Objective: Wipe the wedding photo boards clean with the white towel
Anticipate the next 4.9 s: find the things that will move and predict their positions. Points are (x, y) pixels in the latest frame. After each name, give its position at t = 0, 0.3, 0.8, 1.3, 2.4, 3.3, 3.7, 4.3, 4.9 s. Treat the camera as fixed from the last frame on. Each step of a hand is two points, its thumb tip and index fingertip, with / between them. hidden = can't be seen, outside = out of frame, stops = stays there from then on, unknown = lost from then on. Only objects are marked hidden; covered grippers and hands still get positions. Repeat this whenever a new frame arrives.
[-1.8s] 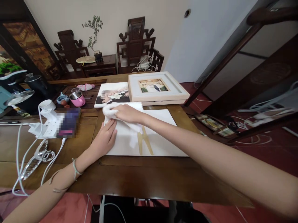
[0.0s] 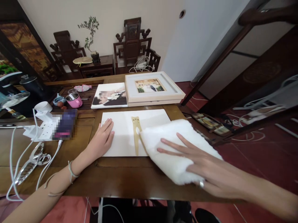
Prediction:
white fluffy towel: (177, 151) (168, 131) (165, 127) (162, 129) (138, 119) (135, 128) (138, 129) (134, 151) (117, 115)
left hand: (114, 132)/(115, 123) (113, 132)/(116, 123) (113, 131)/(116, 122) (113, 132)/(115, 123) (112, 132)/(116, 123) (111, 133)/(115, 123) (111, 131)/(114, 122) (107, 125)/(111, 118) (112, 133)/(119, 124)
right hand: (193, 174)/(183, 182) (176, 149)/(167, 150) (171, 145)/(162, 145) (166, 147)/(154, 147) (136, 135)/(125, 129) (130, 150)/(120, 143) (129, 149)/(121, 140) (137, 178)/(122, 176) (100, 115)/(99, 114)

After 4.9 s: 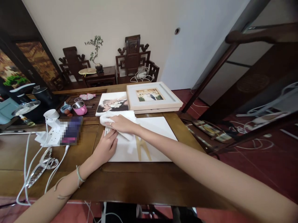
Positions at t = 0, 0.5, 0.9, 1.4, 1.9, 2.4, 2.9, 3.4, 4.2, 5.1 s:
white fluffy towel: (120, 122) (165, 125) (172, 142) (161, 127) (162, 128) (173, 144) (162, 125) (177, 154) (147, 152) (143, 145)
right hand: (105, 122)/(104, 121) (160, 132)/(155, 132) (178, 162)/(171, 164) (175, 145)/(159, 146) (175, 145)/(158, 145) (185, 166)/(166, 166) (166, 141)/(150, 137) (181, 178)/(158, 172) (152, 180)/(136, 174) (143, 170)/(128, 163)

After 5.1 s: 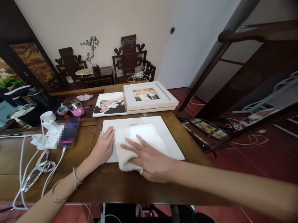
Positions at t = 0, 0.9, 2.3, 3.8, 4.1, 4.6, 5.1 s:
white fluffy towel: (139, 146) (137, 138) (116, 121) (157, 118) (165, 146) (159, 119) (169, 143)
right hand: (140, 170)/(125, 164) (136, 157)/(123, 152) (104, 122)/(101, 125) (155, 132)/(148, 131) (177, 174)/(173, 176) (155, 134)/(149, 132) (193, 161)/(175, 165)

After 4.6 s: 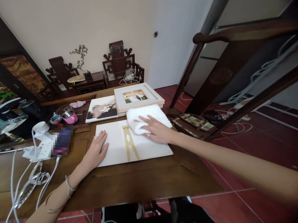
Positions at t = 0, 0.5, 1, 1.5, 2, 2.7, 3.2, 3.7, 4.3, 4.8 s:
white fluffy towel: (147, 120) (156, 142) (155, 137) (139, 126) (130, 131) (126, 139) (132, 159) (120, 133) (128, 130) (118, 125)
left hand: (108, 144)/(109, 134) (108, 144)/(108, 134) (108, 144)/(109, 134) (107, 144)/(109, 134) (108, 144)/(108, 134) (105, 143)/(108, 134) (105, 143)/(108, 134) (100, 137)/(103, 129) (107, 144)/(109, 135) (106, 144)/(109, 134)
right hand: (145, 134)/(139, 132) (176, 156)/(162, 162) (162, 156)/(147, 158) (135, 142)/(127, 138) (128, 149)/(120, 147) (122, 159)/(114, 154) (123, 191)/(117, 179) (111, 152)/(108, 147) (117, 135)/(115, 136) (104, 126)/(105, 130)

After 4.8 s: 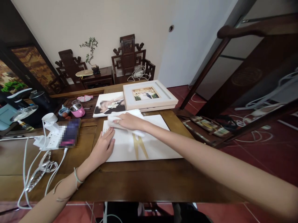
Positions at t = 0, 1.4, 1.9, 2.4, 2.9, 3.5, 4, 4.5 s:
white fluffy towel: (127, 121) (172, 147) (156, 119) (174, 152) (163, 134) (142, 124) (147, 148) (140, 152)
right hand: (114, 121)/(114, 125) (184, 170)/(165, 169) (168, 131)/(150, 132) (187, 174)/(165, 174) (172, 155)/(153, 151) (145, 139)/(131, 135) (150, 177)/(133, 165) (130, 174)/(125, 169)

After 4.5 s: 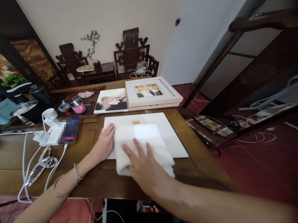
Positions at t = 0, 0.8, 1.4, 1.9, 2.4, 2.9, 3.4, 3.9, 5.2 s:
white fluffy towel: (142, 150) (142, 154) (128, 141) (132, 121) (123, 117) (164, 122) (161, 121) (180, 152) (147, 120)
left hand: (112, 137)/(117, 127) (113, 137)/(118, 127) (106, 127)/(109, 119) (114, 136)/(120, 131) (114, 136)/(119, 129) stops
right hand: (131, 172)/(125, 166) (135, 180)/(126, 172) (116, 160)/(114, 156) (130, 129)/(122, 131) (117, 122)/(116, 125) (176, 134)/(162, 138) (170, 135)/(154, 135) (194, 175)/(178, 182) (151, 134)/(135, 133)

